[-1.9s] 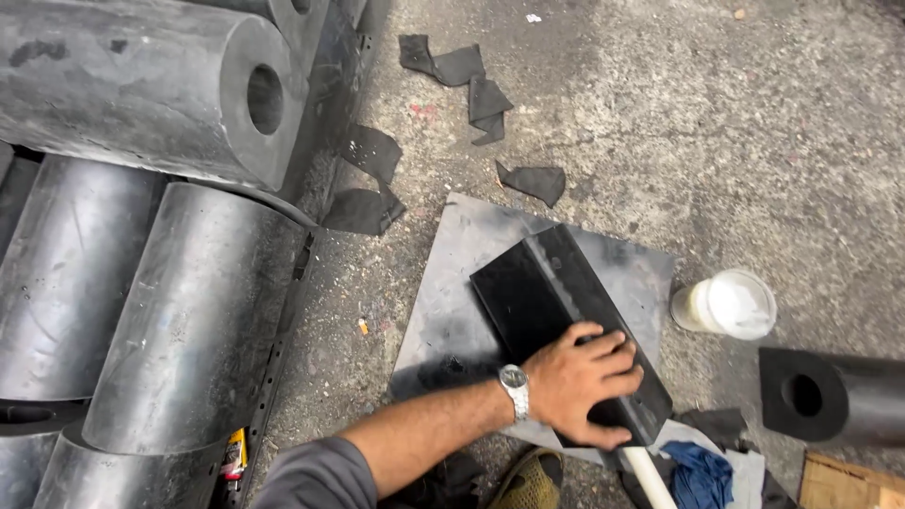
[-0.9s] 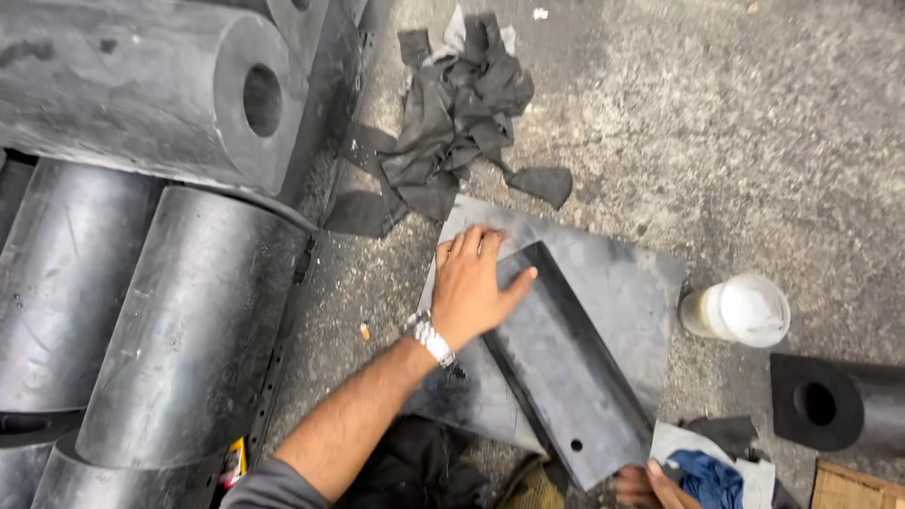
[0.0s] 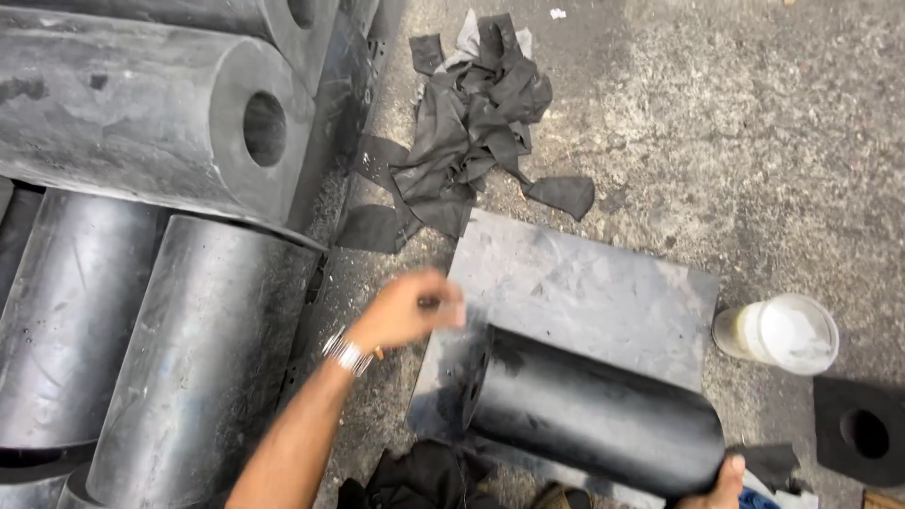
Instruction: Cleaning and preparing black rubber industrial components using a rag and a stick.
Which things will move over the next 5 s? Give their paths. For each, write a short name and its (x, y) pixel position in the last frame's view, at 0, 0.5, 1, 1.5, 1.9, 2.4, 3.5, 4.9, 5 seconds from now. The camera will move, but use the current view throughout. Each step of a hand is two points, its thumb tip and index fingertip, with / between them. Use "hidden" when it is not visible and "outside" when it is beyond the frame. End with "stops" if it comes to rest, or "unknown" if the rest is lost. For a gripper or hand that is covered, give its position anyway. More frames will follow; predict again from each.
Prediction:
black D-shaped rubber fender: (594, 413) (580, 402) (564, 390) (546, 375) (542, 371) (572, 395) (572, 395) (553, 379) (555, 381)
blue rag: (758, 500) (758, 500) (758, 500) (758, 500) (727, 484) (738, 493) (582, 424) (778, 307) (805, 333)
bunch of dark gray cloth scraps: (471, 127) (478, 103) (497, 184) stops
left hand: (458, 322)/(454, 299) (464, 193)/(462, 183) (485, 207)/(488, 196) (467, 324)/(459, 317) (453, 335)/(449, 326) (616, 478)/(616, 437) (562, 413)/(576, 406) (455, 356)/(454, 348) (450, 352)/(449, 345)

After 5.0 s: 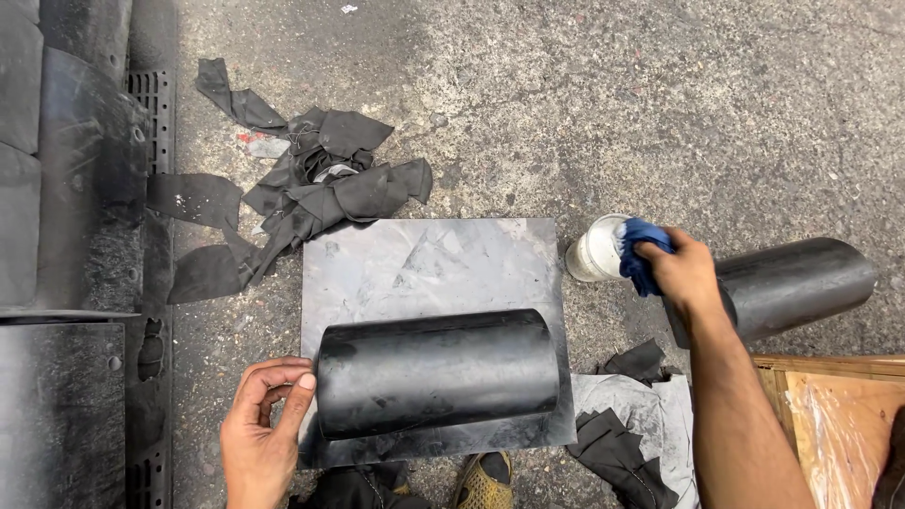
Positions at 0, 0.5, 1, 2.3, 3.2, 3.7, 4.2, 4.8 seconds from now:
black D-shaped rubber fender: (437, 372) (436, 377) (436, 376) (462, 373) (446, 370) (456, 364) (456, 356) (472, 346)
blue rag: (643, 252) (548, 372) (495, 344) (291, 338) (501, 343) (554, 315) (401, 362) (529, 319)
left hand: (312, 384)/(310, 377) (306, 391)/(306, 382) (301, 401)/(329, 383) (327, 438)/(319, 394) (321, 402)/(338, 370) (345, 440)/(335, 403) (308, 370)/(331, 346) (400, 412)/(379, 371)
right hand: (641, 250)/(654, 233) (559, 389)/(549, 339) (467, 338)/(476, 321) (305, 333)/(321, 325) (463, 352)/(475, 342) (549, 331)/(557, 324) (436, 392)/(431, 362) (515, 348)/(527, 335)

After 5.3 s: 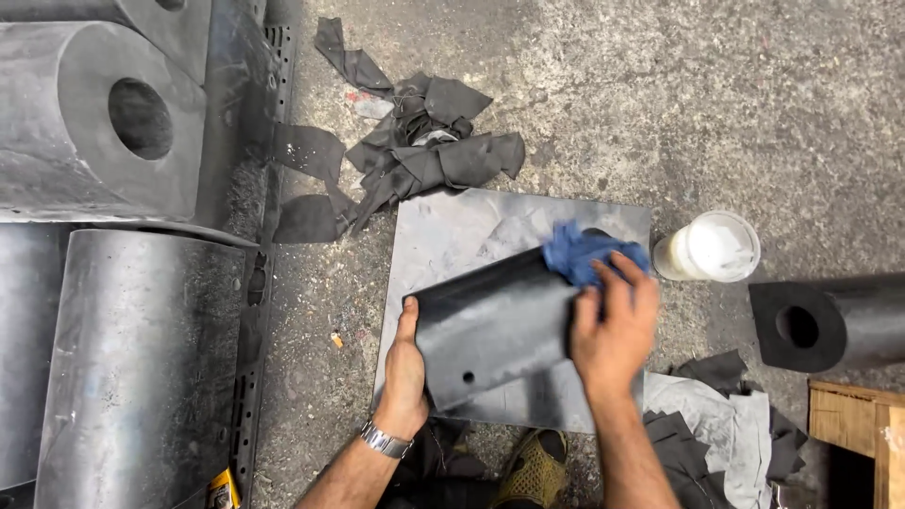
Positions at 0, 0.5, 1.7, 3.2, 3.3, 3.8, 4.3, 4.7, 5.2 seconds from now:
black D-shaped rubber fender: (516, 322) (511, 311) (559, 339) (543, 296) (541, 296) (544, 304) (533, 299) (516, 310) (545, 332)
blue rag: (588, 254) (609, 235) (439, 316) (424, 299) (424, 333) (460, 340) (474, 344) (617, 277) (537, 288)
left hand: (411, 304)/(426, 308) (396, 320)/(410, 314) (425, 321)/(451, 320) (406, 314)/(433, 299) (404, 320)/(439, 307) (414, 302)/(429, 293) (397, 312)/(428, 307) (414, 327)/(431, 314) (392, 330)/(438, 320)
right hand: (574, 299)/(581, 277) (575, 294)/(584, 268) (465, 365)/(462, 334) (445, 352)/(430, 302) (456, 391)/(440, 337) (459, 372)/(483, 381) (466, 372)/(486, 385) (611, 289)/(623, 282) (526, 334)/(518, 291)

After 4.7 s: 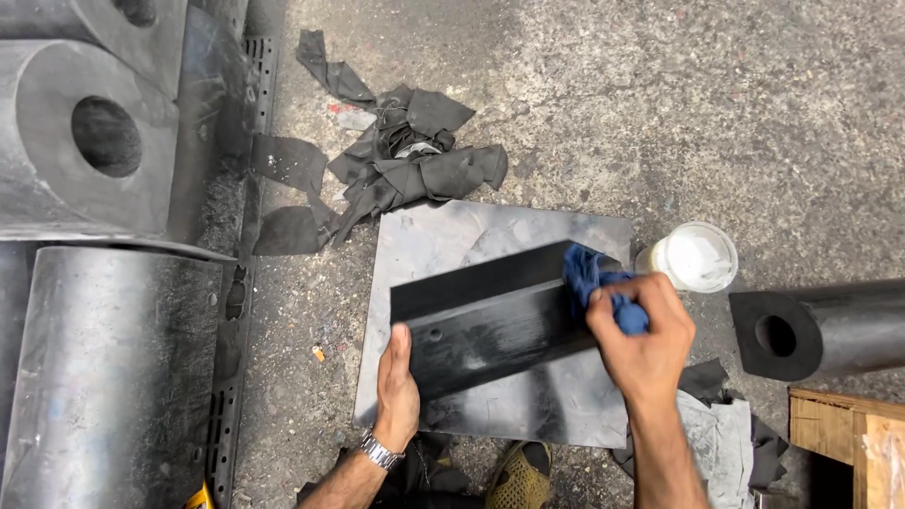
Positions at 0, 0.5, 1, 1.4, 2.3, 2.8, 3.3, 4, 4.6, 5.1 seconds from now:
black D-shaped rubber fender: (502, 320) (531, 341) (538, 339) (537, 344) (453, 305) (576, 393) (571, 379) (519, 388) (550, 378) (543, 366)
blue rag: (600, 287) (521, 299) (440, 301) (502, 345) (640, 343) (735, 414) (595, 380) (599, 412) (596, 395) (615, 383)
left hand: (399, 339)/(417, 324) (377, 342)/(424, 330) (384, 342)/(423, 329) (426, 350)/(427, 335) (373, 315)/(359, 315) (573, 499)/(577, 411) (600, 482)/(571, 408) outside/(544, 424) (514, 465)/(533, 397) (594, 481)/(567, 395)
right hand: (594, 299)/(606, 292) (510, 345)/(502, 302) (442, 329)/(439, 289) (497, 374)/(503, 348) (687, 335)/(675, 324) (710, 424)/(757, 381) (597, 388)/(634, 347) (580, 437)/(611, 401) (580, 396)/(616, 371) (585, 390)/(622, 354)

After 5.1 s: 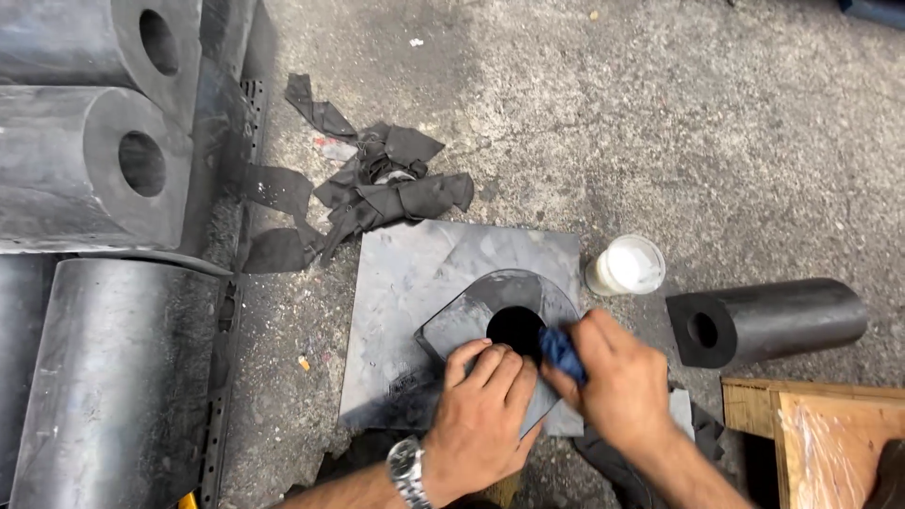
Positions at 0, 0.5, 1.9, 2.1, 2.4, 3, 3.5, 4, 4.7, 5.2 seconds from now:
black D-shaped rubber fender: (506, 344) (498, 348) (480, 345) (539, 388) (527, 382) (532, 325) (536, 334) (520, 359) (498, 358) (512, 358)
blue rag: (563, 355) (555, 406) (584, 457) (565, 452) (522, 440) (564, 276) (566, 298) (579, 365) (534, 379) (550, 377)
left hand: (549, 435)/(525, 365) (459, 419)/(493, 377) (427, 239)/(415, 253) (467, 270)/(472, 289) (509, 274)/(516, 283) (512, 348)/(481, 266) (528, 380)/(511, 324) (517, 448)/(524, 380) (493, 459)/(462, 389) (554, 448)/(514, 405)
right hand: (541, 363)/(567, 331) (541, 407)/(560, 373) (576, 437)/(556, 430) unknown

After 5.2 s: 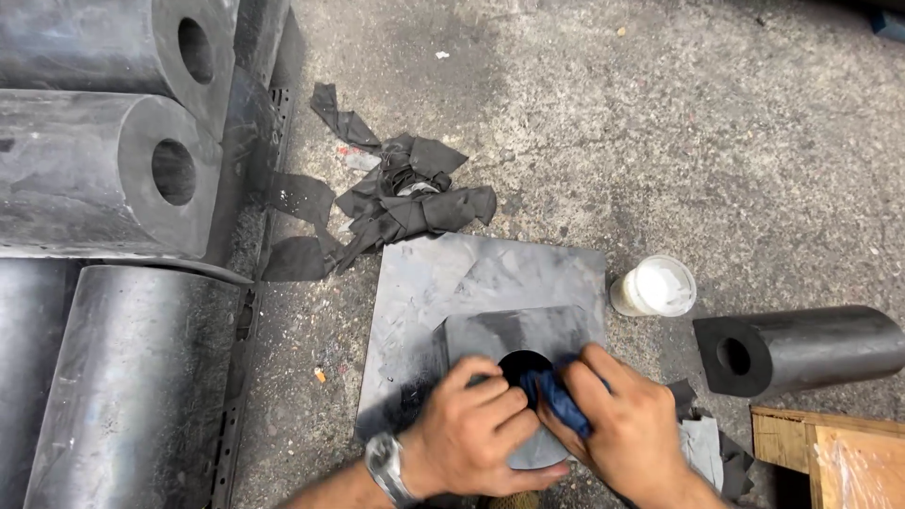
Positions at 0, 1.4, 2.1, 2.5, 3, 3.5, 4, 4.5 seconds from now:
black D-shaped rubber fender: (518, 379) (507, 384) (505, 377) (494, 290) (479, 351) outside outside outside
blue rag: (557, 400) (662, 431) (649, 461) stops
left hand: (562, 474)/(519, 429) (502, 477)/(486, 407) (509, 477)/(495, 410) (556, 299)/(514, 255) (474, 258)/(452, 275) outside outside outside/(711, 505)
right hand: (538, 404)/(569, 388) (679, 402)/(682, 410) (639, 425)/(646, 403) (548, 361)/(527, 377) (592, 419)/(563, 408) outside outside outside

